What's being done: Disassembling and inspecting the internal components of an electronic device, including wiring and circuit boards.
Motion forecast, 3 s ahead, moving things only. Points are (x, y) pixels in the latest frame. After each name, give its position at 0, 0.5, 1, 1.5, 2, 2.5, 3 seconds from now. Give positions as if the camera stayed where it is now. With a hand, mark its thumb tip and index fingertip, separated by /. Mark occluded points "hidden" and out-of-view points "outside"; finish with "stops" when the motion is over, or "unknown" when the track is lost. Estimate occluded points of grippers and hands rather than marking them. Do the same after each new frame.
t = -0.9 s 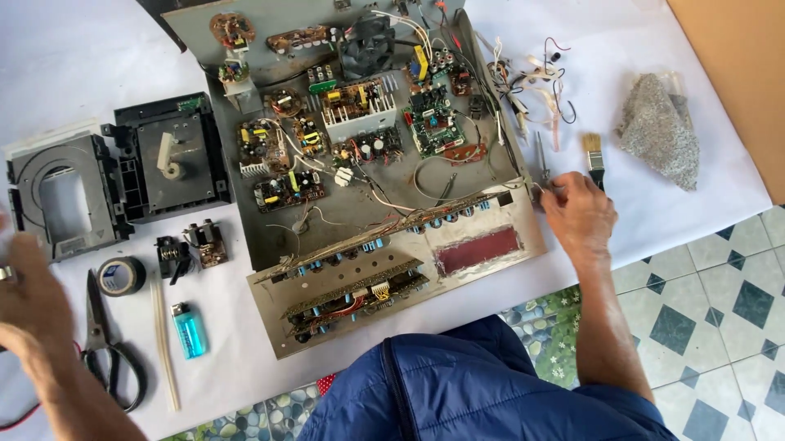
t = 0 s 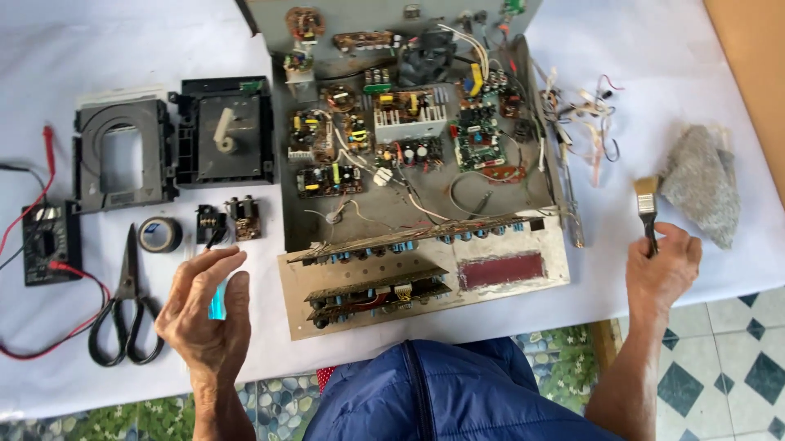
small paintbrush with black handle: (648, 211) (647, 211) (582, 182) (596, 213) (607, 206) hidden hidden
bundle of loose wires: (584, 120) (584, 120) (584, 120) (584, 120) (584, 120) (575, 103) (576, 106)
left hand: (240, 267)/(244, 258) (188, 282)/(194, 274) (209, 284)/(213, 278) (217, 281)/(222, 276) (230, 278)/(234, 274) (212, 294)/(214, 289) (219, 286)/(225, 283)
right hand: (652, 250)/(657, 231) (655, 256)/(660, 230) (584, 210)/(587, 203) (590, 247)/(598, 237) (597, 213)/(608, 206) (567, 134)/(575, 113) (579, 131)/(598, 106)

